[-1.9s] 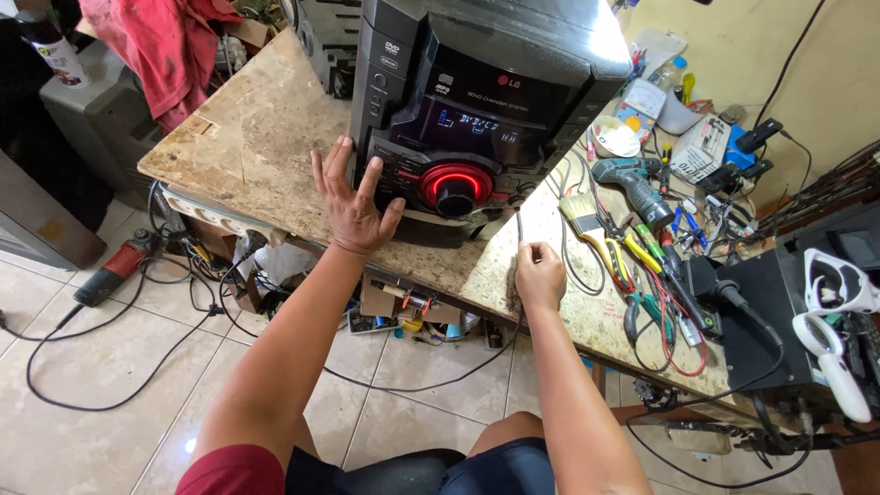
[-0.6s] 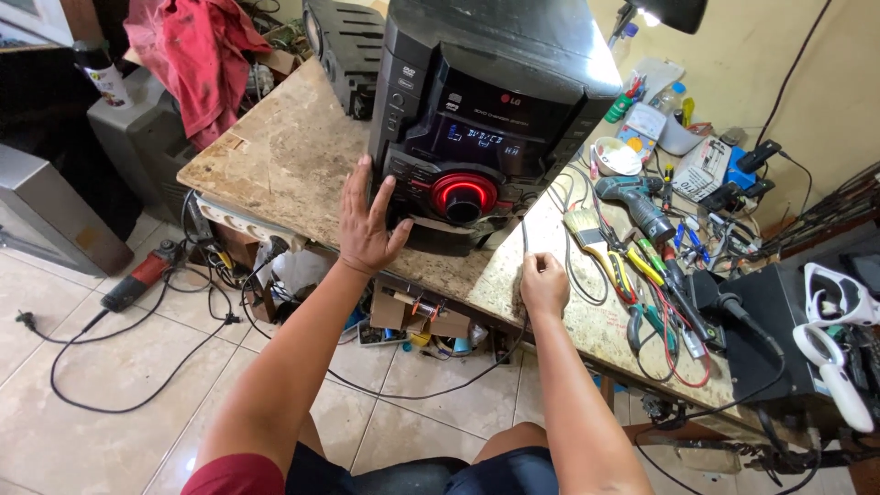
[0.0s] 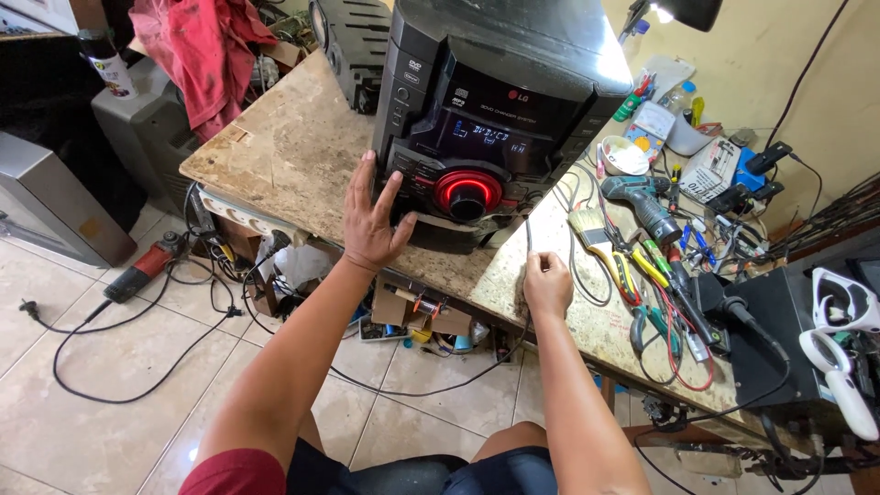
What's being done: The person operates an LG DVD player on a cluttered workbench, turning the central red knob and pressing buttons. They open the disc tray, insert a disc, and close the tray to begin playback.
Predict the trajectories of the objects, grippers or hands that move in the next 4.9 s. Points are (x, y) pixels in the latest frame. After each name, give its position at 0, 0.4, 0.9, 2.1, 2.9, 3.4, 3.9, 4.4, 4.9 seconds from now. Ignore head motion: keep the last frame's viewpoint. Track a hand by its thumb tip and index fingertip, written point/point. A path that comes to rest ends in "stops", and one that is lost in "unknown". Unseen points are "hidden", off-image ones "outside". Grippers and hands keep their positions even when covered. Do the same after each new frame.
left hand: (417, 211)/(401, 170) (416, 218)/(393, 172) (415, 218)/(385, 175) (417, 220)/(398, 180) (414, 220)/(377, 177) (420, 221)/(398, 180) stops

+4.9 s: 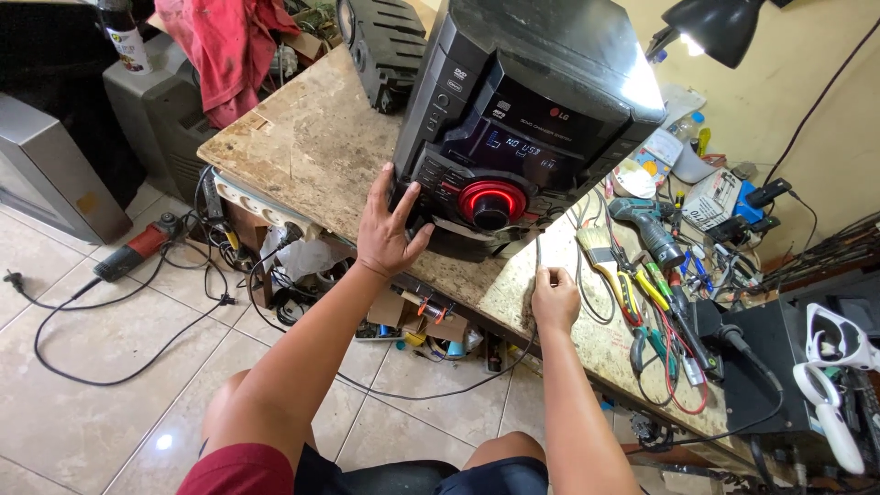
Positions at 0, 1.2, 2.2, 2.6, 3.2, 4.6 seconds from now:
left hand: (434, 225)/(420, 183) (442, 227)/(421, 183) (445, 225)/(419, 189) (438, 229)/(413, 188) (261, 387)/(256, 388) (191, 425)/(203, 428)
right hand: (537, 272)/(535, 276) (542, 271)/(544, 272) (542, 270)/(541, 276) (529, 309)/(532, 305) (343, 481)/(342, 463) unknown

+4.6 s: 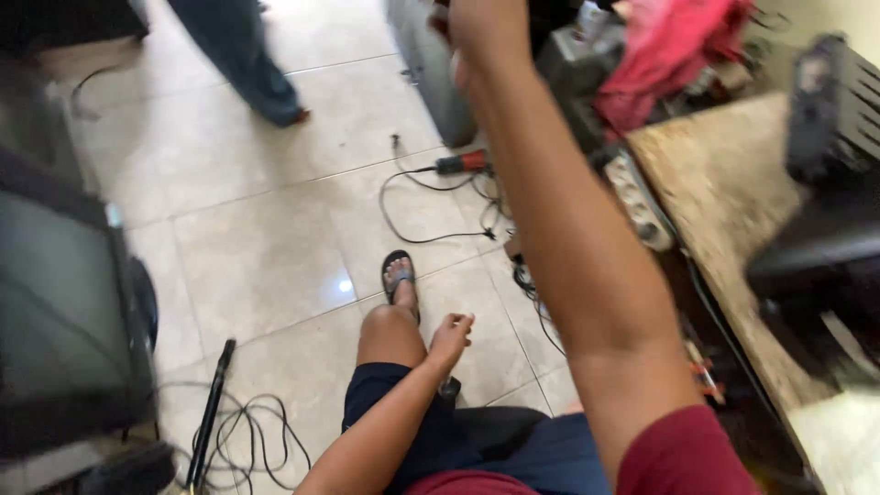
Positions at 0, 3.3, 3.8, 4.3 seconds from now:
left hand: (473, 317)/(467, 322) outside outside outside

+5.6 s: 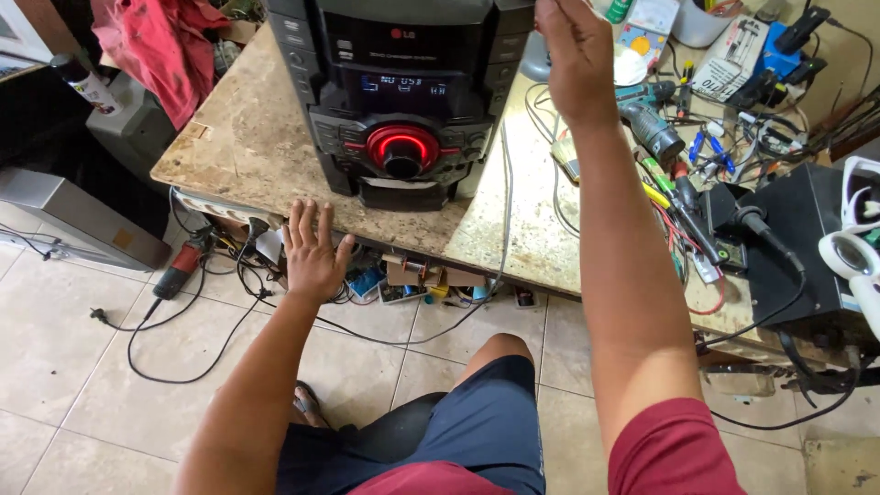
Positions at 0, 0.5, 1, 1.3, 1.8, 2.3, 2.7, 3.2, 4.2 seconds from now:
right hand: (548, 4)/(531, 15) (522, 45)/outside (503, 75)/outside (503, 74)/outside stops

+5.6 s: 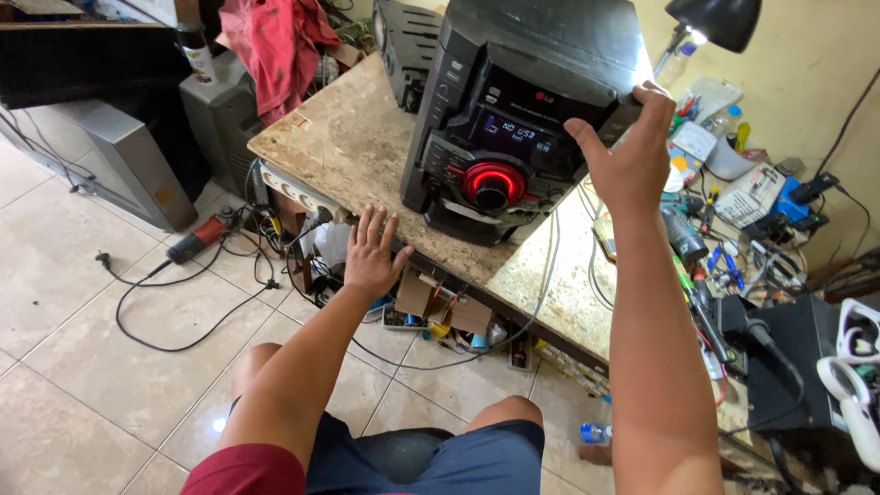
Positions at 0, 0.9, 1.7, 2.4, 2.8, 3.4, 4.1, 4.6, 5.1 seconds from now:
left hand: (411, 250)/(395, 213) (413, 254)/(398, 217) (413, 254)/(399, 218) (412, 254)/(397, 217) (412, 254)/(398, 218) (411, 254)/(396, 217) (416, 250)/(397, 214) (419, 248)/(399, 216) (393, 187)/(402, 167)
right hand: (571, 119)/(631, 98) (604, 155)/(642, 98) stops

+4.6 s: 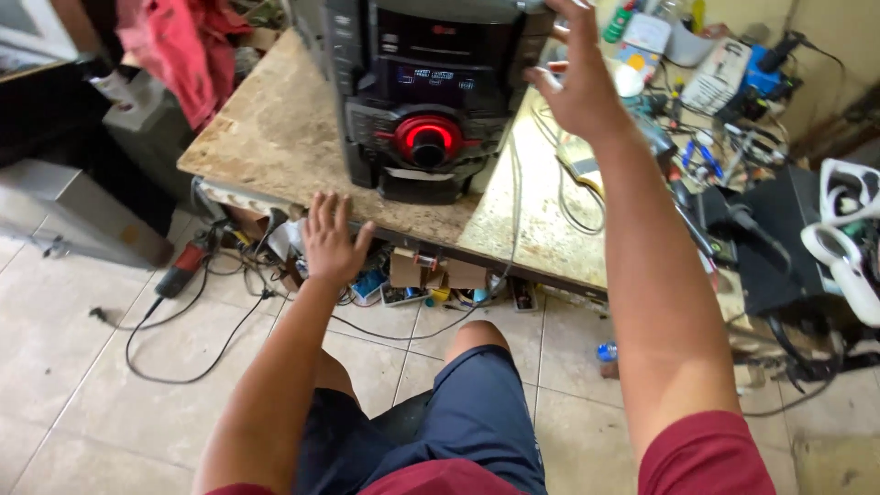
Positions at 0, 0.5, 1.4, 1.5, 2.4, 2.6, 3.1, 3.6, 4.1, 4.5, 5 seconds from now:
left hand: (372, 219)/(346, 193) (329, 165)/(332, 141) (344, 156)/(335, 143) stops

